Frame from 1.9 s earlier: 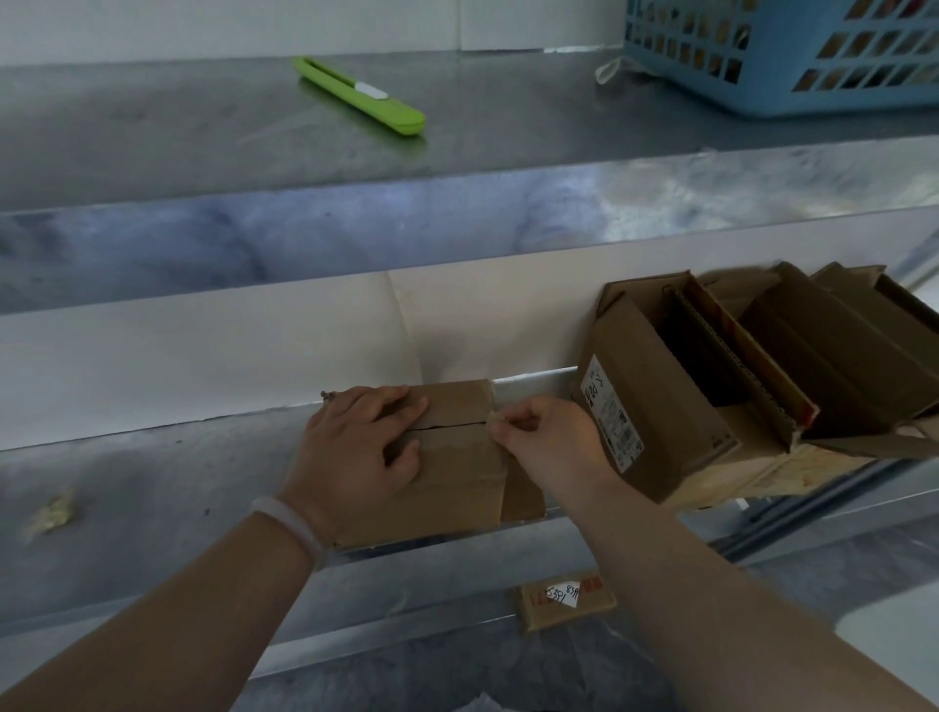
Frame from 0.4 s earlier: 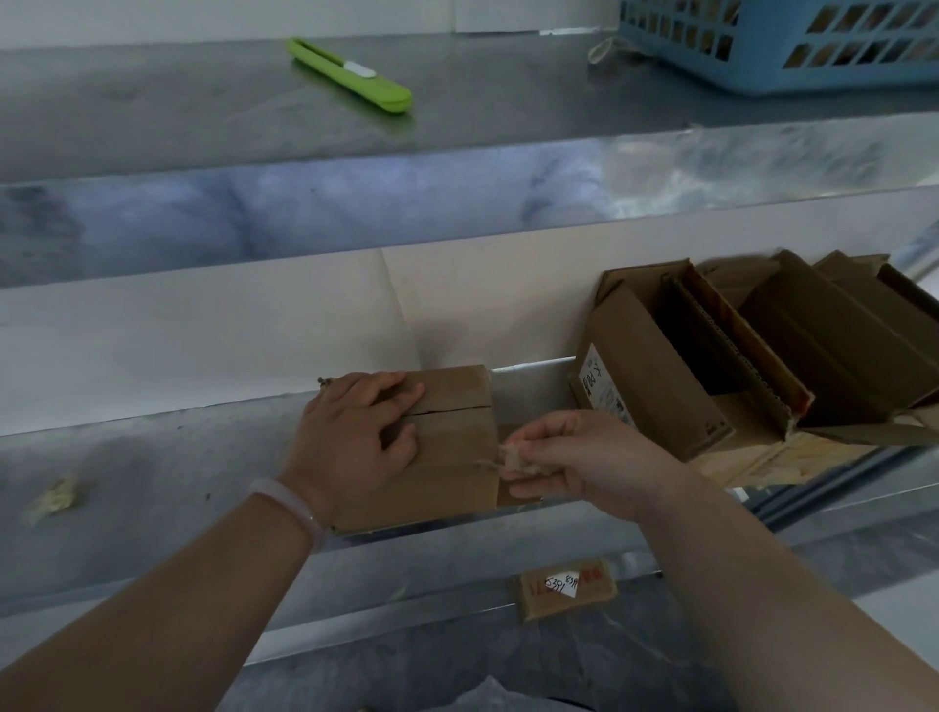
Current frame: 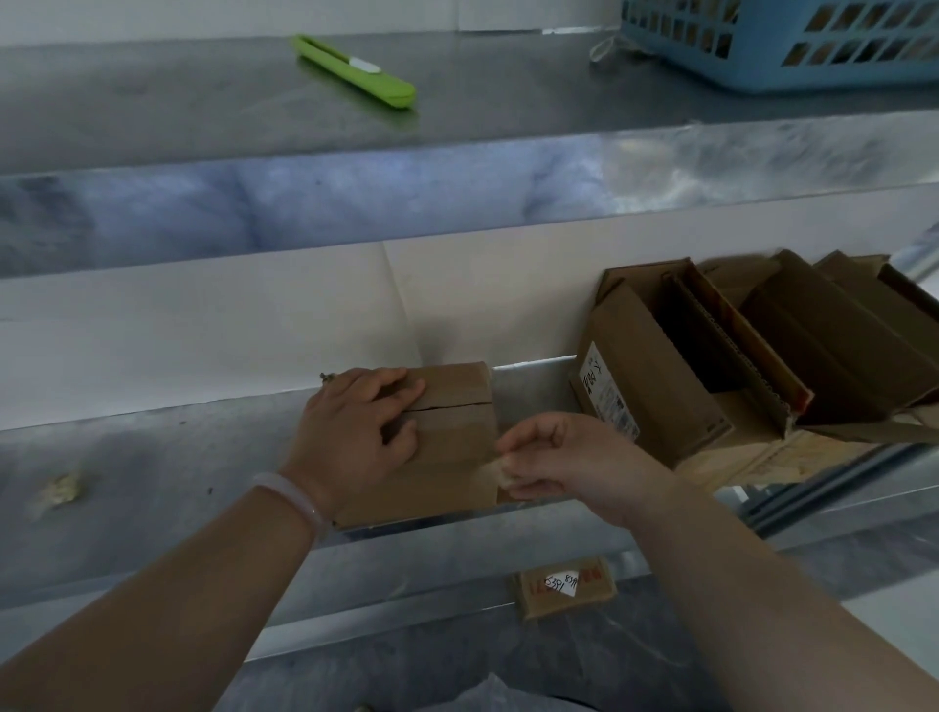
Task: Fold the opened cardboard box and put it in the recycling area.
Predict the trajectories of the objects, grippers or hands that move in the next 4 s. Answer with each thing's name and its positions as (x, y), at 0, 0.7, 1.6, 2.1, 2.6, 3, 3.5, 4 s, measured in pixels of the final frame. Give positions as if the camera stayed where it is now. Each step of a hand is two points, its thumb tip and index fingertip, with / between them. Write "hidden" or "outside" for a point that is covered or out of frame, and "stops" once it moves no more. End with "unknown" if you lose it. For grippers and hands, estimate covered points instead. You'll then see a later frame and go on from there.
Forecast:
small brown cardboard box with white label: (423, 448) (424, 447) (423, 447) (381, 464) (395, 447) (383, 448) (393, 452) (402, 422)
crumpled strip of clear tape: (499, 470) (521, 445) (523, 397) (383, 398) (160, 427) (100, 474) stops
left hand: (415, 419)/(418, 384) (415, 419)/(417, 385) (419, 421)/(410, 396) (354, 400)/(351, 383) (133, 442)/(130, 414) (284, 425)/(310, 428) (375, 459)/(347, 383) (309, 467)/(312, 369)
right hand: (499, 464)/(497, 451) (510, 442)/(539, 417) (545, 394)/(552, 388) (400, 390)/(397, 375) (467, 409)/(478, 397) (500, 394)/(478, 415) (403, 454)/(446, 385) (502, 413)/(522, 337)

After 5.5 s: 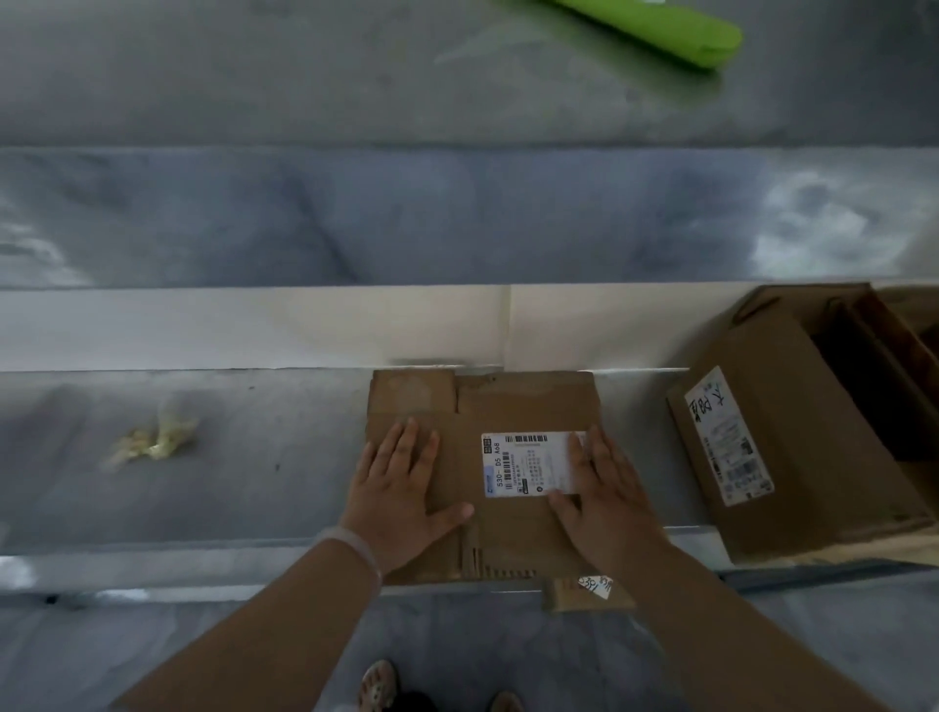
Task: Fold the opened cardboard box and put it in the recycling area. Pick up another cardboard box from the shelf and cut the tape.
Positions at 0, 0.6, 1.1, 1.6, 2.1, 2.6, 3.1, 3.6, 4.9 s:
small brown cardboard box with white label: (484, 474) (445, 527) outside outside outside outside outside hidden hidden
brown cardboard box with taped seam and barcode label: (800, 433) (800, 433) (800, 433) (800, 433) (800, 433) (800, 433) (800, 433) (800, 433) (776, 424)
left hand: (468, 499)/(431, 423) (344, 553)/(305, 553) outside outside outside outside outside outside/(33, 669) (869, 517)/(859, 421)
right hand: (548, 485)/(580, 426) (547, 526)/(568, 525) (220, 569)/(260, 573) outside outside outside outside outside (934, 566)/outside

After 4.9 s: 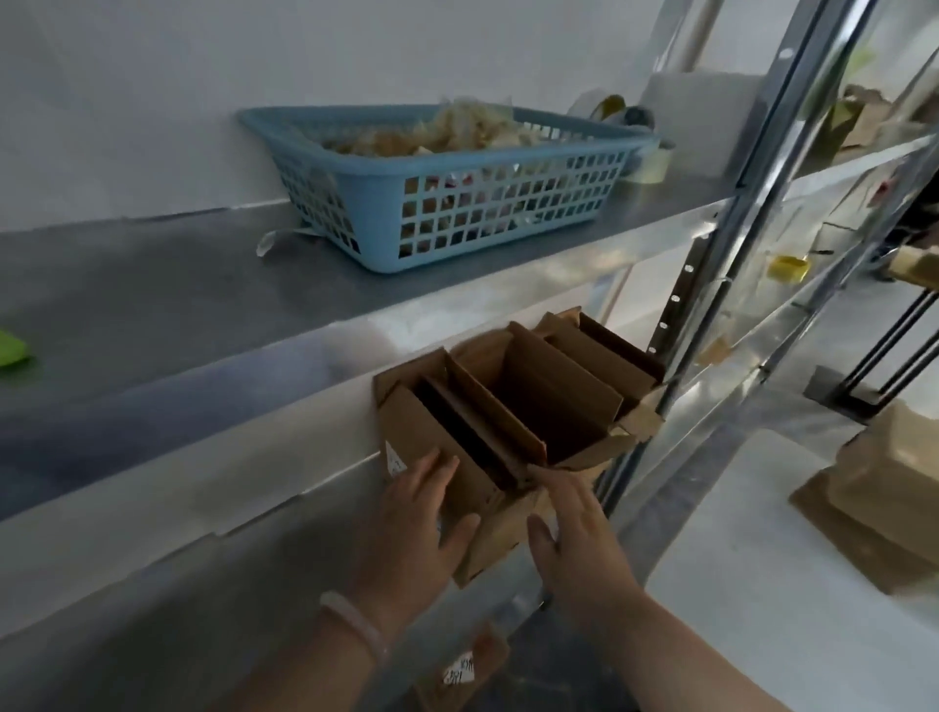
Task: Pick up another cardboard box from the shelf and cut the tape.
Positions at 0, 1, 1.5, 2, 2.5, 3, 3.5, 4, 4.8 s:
brown cardboard box with taped seam and barcode label: (448, 462) (384, 507) (347, 544) (263, 564) (239, 591) stops
small wad of clear tape: hidden hidden hidden hidden hidden (85, 705) (53, 706) (29, 636) (26, 643)
left hand: (477, 510)/(454, 446) (388, 562)/(355, 501) (196, 573)/(208, 553) (67, 612)/(140, 597) (99, 654)/(99, 617) (97, 708)/outside outside (53, 651)/(13, 590) (9, 646)/outside
right hand: (528, 516)/(523, 464) (460, 494)/(447, 456) (417, 490)/(426, 426) (292, 491)/(322, 428) (215, 583)/(172, 554) (176, 603)/(181, 562) (175, 606)/(175, 560) (173, 612)/(172, 567) (172, 612)/(169, 567)

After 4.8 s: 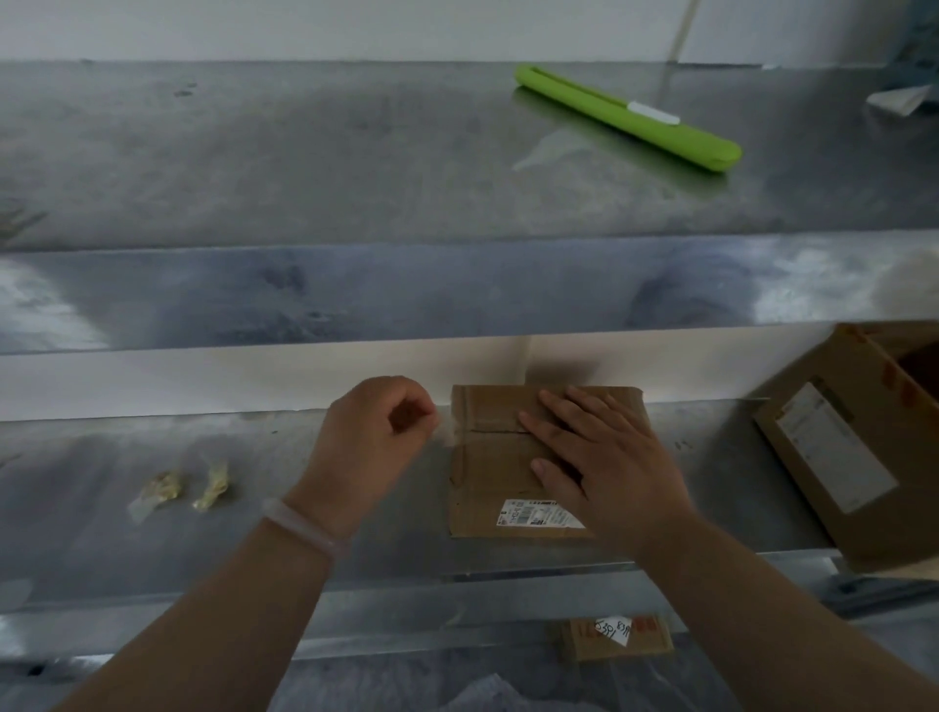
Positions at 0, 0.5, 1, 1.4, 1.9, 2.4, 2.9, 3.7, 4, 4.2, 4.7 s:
small wad of clear tape: (445, 421) (456, 434) (440, 406) (462, 435) (459, 435) (449, 426) (445, 452) (568, 471) (616, 479) (649, 484) (657, 481)
left hand: (434, 417)/(429, 417) (460, 446)/(466, 422) (413, 373)/(418, 380) (448, 431)/(461, 429) (452, 437)/(454, 428) (438, 425)/(443, 409) (439, 418)/(447, 422) (579, 442)/(573, 384) (594, 461)/(583, 405) (592, 462)/(583, 408) (595, 468)/(588, 412)
right hand: (538, 456)/(525, 417) (540, 458)/(527, 419) (539, 465)/(526, 427) (540, 463)/(525, 424) (540, 465)/(524, 426) (541, 467)/(523, 425) (539, 476)/(522, 432) (620, 438)/(613, 437) (652, 481)/(638, 482) (648, 486)/(651, 491) (670, 470)/(674, 485)

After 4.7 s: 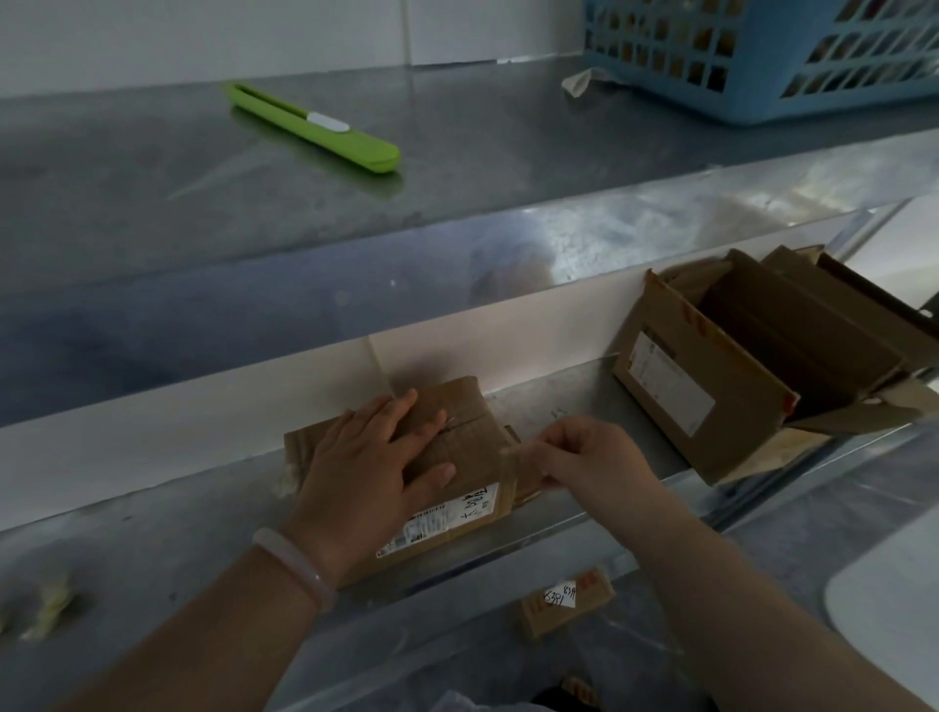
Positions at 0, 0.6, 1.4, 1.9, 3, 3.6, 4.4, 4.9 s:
brown cardboard box with taped seam and barcode label: (406, 476) (414, 478) (416, 479) (418, 488) (419, 486) (421, 487) (421, 487) (430, 488)
small wad of clear tape: (514, 458) (514, 413) (502, 430) (509, 446) (484, 407) (479, 409) (461, 393) (442, 411)
left hand: (449, 464)/(445, 409) (449, 470)/(448, 412) (450, 474)/(449, 416) (448, 489)/(453, 427) (452, 487)/(453, 423) (491, 414)/(470, 404) (447, 380)/(446, 378) (431, 408)/(453, 398)
right hand: (522, 445)/(529, 458) (530, 411)/(524, 384) (495, 434)/(492, 421) (509, 461)/(509, 445) (492, 385)/(482, 385) (496, 403)/(492, 379) (491, 425)/(490, 394) (500, 433)/(500, 401)

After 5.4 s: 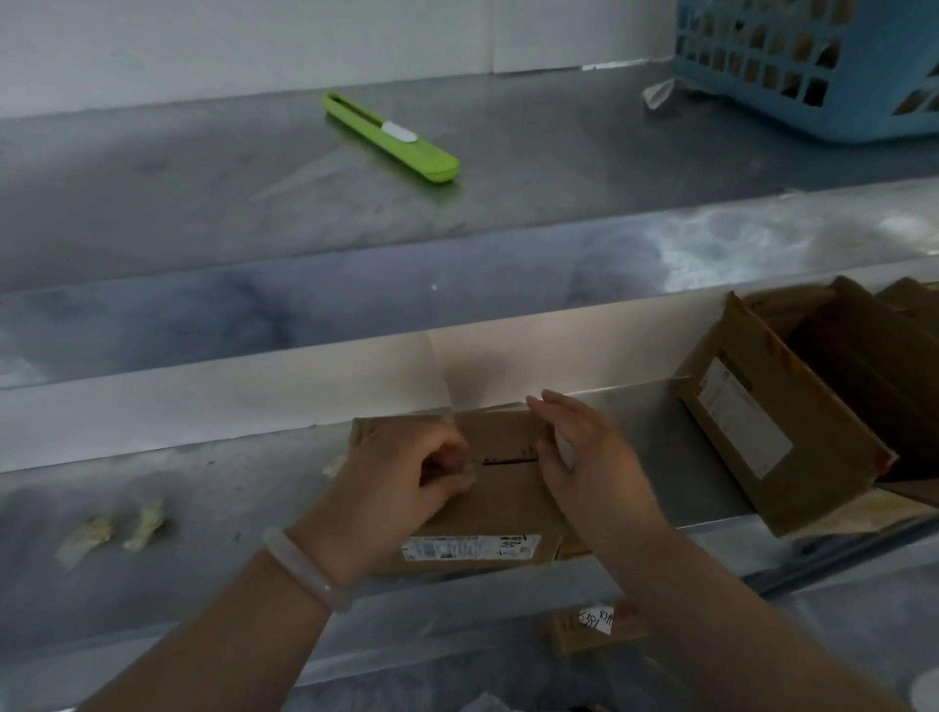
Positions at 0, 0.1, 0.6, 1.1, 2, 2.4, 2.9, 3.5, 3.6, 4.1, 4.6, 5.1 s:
brown cardboard box with taped seam and barcode label: (462, 492) (461, 493) (458, 492) (451, 493) (441, 491) (440, 487) (437, 492) (436, 494) (436, 493) (436, 494) (433, 493) (456, 487)
small wad of clear tape: (465, 468) (460, 463) (416, 432) (374, 457) (327, 463) (331, 450) (322, 415) (349, 416) (343, 411) (335, 440) (245, 470) (183, 448)
left hand: (476, 475)/(478, 445) (480, 479)/(467, 434) (417, 428)/(404, 439) (376, 455)/(390, 423) (318, 462)/(315, 463) (317, 452)/(319, 444) (320, 414)/(325, 408) (348, 423)/(342, 415) (342, 414)/(339, 414) (331, 446)/(335, 442) (264, 467)/(248, 463) (217, 477)/(185, 449)
right hand: (541, 437)/(525, 395) (516, 447)/(499, 409) (476, 482)/(484, 415) (467, 472)/(472, 414) (435, 495)/(432, 458) (433, 491)/(428, 456) (436, 500)/(431, 473) (434, 500)/(424, 467) (434, 501)/(424, 467) (432, 497)/(421, 463) (434, 504)/(418, 454) (501, 462)/(527, 402)

